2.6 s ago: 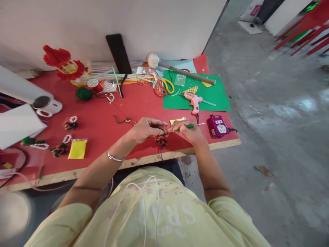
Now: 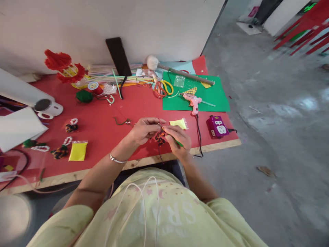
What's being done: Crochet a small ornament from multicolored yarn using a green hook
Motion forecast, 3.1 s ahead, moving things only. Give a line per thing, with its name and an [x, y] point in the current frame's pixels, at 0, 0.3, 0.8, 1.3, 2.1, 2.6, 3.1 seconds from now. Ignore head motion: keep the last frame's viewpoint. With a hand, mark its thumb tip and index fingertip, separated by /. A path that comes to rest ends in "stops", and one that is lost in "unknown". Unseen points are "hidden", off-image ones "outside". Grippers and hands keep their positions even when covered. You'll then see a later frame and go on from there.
green crochet hook: [176, 141] [177, 143] [177, 143] [180, 142] [188, 146] [181, 141] [185, 141]
multicolored yarn crochet piece: [160, 138] [158, 138] [162, 139] [158, 141] [154, 147] [158, 139] [155, 140]
left hand: [163, 129]/[165, 123] [165, 129]/[166, 121] [167, 127]/[167, 121] [163, 128]/[165, 122] [161, 136]/[168, 130] [169, 132]/[169, 122] [162, 129]/[165, 123]
right hand: [167, 136]/[164, 130] [169, 136]/[165, 131] [168, 136]/[167, 130] [170, 139]/[169, 134] [176, 145]/[172, 141] [172, 136]/[168, 131] [172, 139]/[170, 134]

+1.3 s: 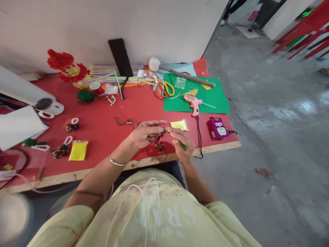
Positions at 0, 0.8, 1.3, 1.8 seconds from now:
green crochet hook: [181, 143] [189, 147] [182, 142] [186, 142]
multicolored yarn crochet piece: [159, 142] [155, 147] [159, 140] [156, 141]
left hand: [164, 129]/[166, 123] [162, 137]/[169, 131] [170, 133]/[170, 123] [163, 130]/[166, 124]
right hand: [171, 140]/[171, 135] [177, 146]/[173, 142] [173, 137]/[170, 132] [173, 140]/[171, 135]

